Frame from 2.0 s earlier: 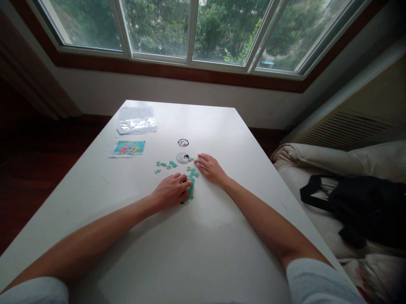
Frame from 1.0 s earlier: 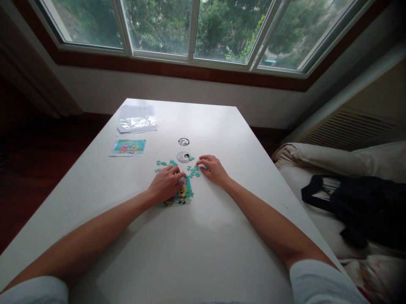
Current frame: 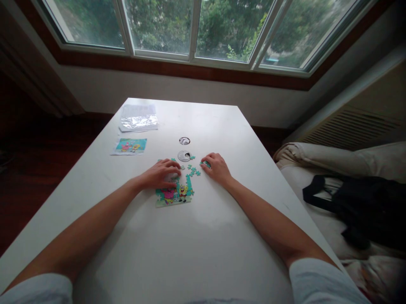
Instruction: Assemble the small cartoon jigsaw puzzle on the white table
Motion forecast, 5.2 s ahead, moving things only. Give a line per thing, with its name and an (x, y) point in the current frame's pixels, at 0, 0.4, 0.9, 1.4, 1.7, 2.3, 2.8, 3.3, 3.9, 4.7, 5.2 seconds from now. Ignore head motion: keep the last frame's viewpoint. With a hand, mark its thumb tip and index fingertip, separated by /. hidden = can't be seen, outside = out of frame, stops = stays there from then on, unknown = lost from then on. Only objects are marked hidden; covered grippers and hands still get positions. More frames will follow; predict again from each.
small teal jigsaw piece: hidden hidden hidden hidden (198, 174) (198, 174) (198, 174) (196, 174) (187, 175) (186, 180) (187, 180)
right hand: (202, 165)/(201, 162) (202, 166)/(199, 162) (202, 166)/(198, 163) (204, 166)/(198, 163) (203, 168)/(201, 165) (200, 173)/(198, 169) (201, 176)/(197, 173) (197, 175)/(197, 173) (190, 177)/(186, 176) (189, 180)/(187, 181) (189, 179)/(188, 180)

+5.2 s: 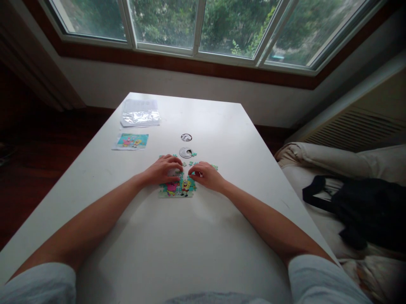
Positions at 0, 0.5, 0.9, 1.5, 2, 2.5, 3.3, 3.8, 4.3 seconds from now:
partly assembled cartoon jigsaw puzzle: (178, 187) (178, 187) (177, 188) (177, 188) (177, 188) (187, 189) stops
small teal jigsaw piece: hidden (210, 165) (207, 165) (209, 163) (206, 163) (199, 165) (189, 175) stops
left hand: (180, 179)/(183, 173) (180, 181)/(183, 174) (180, 181)/(183, 174) (175, 170)/(182, 173) (175, 180)/(178, 175) (181, 183)/(184, 177) (181, 174)/(181, 175) stops
right hand: (190, 176)/(190, 176) (214, 166)/(210, 164) (208, 166)/(206, 164) (209, 163)/(208, 162) (208, 164)/(205, 163) (201, 166)/(198, 165) (191, 178)/(190, 177) stops

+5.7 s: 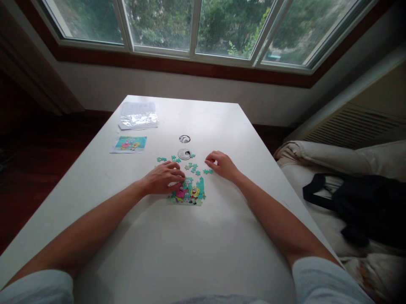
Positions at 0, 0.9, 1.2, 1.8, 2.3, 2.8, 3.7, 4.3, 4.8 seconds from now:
small teal jigsaw piece: hidden hidden hidden (203, 171) (202, 170) (201, 169) (189, 177) stops
left hand: (181, 185)/(186, 183) (172, 166)/(176, 164) (176, 170)/(179, 159) (178, 177)/(184, 166) (181, 185)/(189, 176) stops
right hand: (206, 162)/(207, 164) (211, 165)/(209, 165) (204, 162)/(198, 156) (203, 166)/(199, 163) (203, 172)/(200, 170) (203, 172)/(200, 170) (193, 180)/(190, 180) stops

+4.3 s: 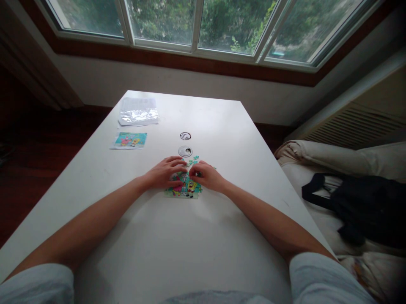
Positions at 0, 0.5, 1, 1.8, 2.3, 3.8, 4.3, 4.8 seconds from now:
small teal jigsaw piece: hidden hidden hidden hidden hidden (171, 162) (172, 163) (183, 169)
left hand: (181, 182)/(188, 173) (182, 183)/(188, 173) (182, 183)/(187, 173) (185, 187)/(195, 184) (187, 189)/(195, 186) (169, 162)/(170, 161) (169, 164)/(170, 163) (182, 171)/(181, 170)
right hand: (193, 177)/(191, 177) (191, 177)/(192, 177) (192, 176)/(192, 176) (197, 176)/(197, 175) (197, 176)/(197, 176) (200, 167)/(199, 167) (200, 167)/(199, 167) (195, 170)/(195, 171)

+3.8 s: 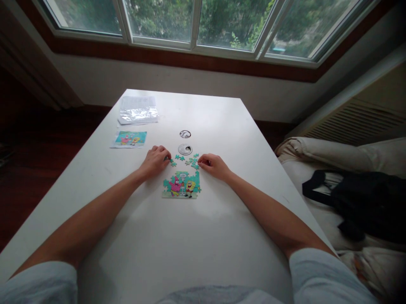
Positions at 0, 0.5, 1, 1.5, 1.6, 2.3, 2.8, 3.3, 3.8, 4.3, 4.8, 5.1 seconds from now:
small teal jigsaw piece: (171, 160) (172, 162) (183, 167) (186, 169) (186, 170) (186, 167) (180, 171) (180, 171) (185, 170) (187, 169) (183, 167) hidden
small teal jigsaw piece: (198, 162) (197, 163) (193, 166) (189, 169) (189, 170) (190, 171) (196, 163) (196, 164) (188, 172) (190, 170) (190, 169) (197, 166)
left hand: (169, 161)/(170, 160) (169, 163)/(171, 162) (182, 169)/(181, 168) (186, 170)/(184, 169) (186, 169)/(184, 169) (184, 168)/(186, 166) (178, 171)/(181, 172) (178, 172)/(181, 171) (186, 170)/(183, 170) (188, 169)/(186, 169) (185, 167)/(182, 168) (188, 184)/(190, 182)
right hand: (200, 165)/(199, 165) (200, 165)/(199, 165) (195, 168)/(195, 169) (191, 171)/(193, 171) (191, 171)/(193, 170) (192, 171)/(192, 172) (198, 165)/(197, 165) (198, 165)/(197, 165) (191, 173)/(191, 173) (191, 173)/(191, 173) (190, 173)/(192, 170) (197, 166)/(199, 165)

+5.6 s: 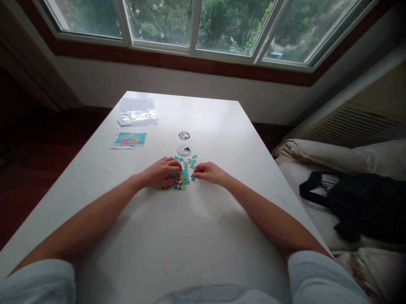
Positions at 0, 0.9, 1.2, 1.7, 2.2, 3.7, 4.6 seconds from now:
small teal jigsaw piece: hidden hidden hidden hidden (194, 167) (194, 168) (187, 178)
right hand: (193, 176)/(195, 177) (193, 177)/(195, 180) (192, 177)/(196, 180) (192, 177)/(197, 179) (202, 160)/(203, 163) (194, 170)/(194, 167) (191, 185)/(192, 184)

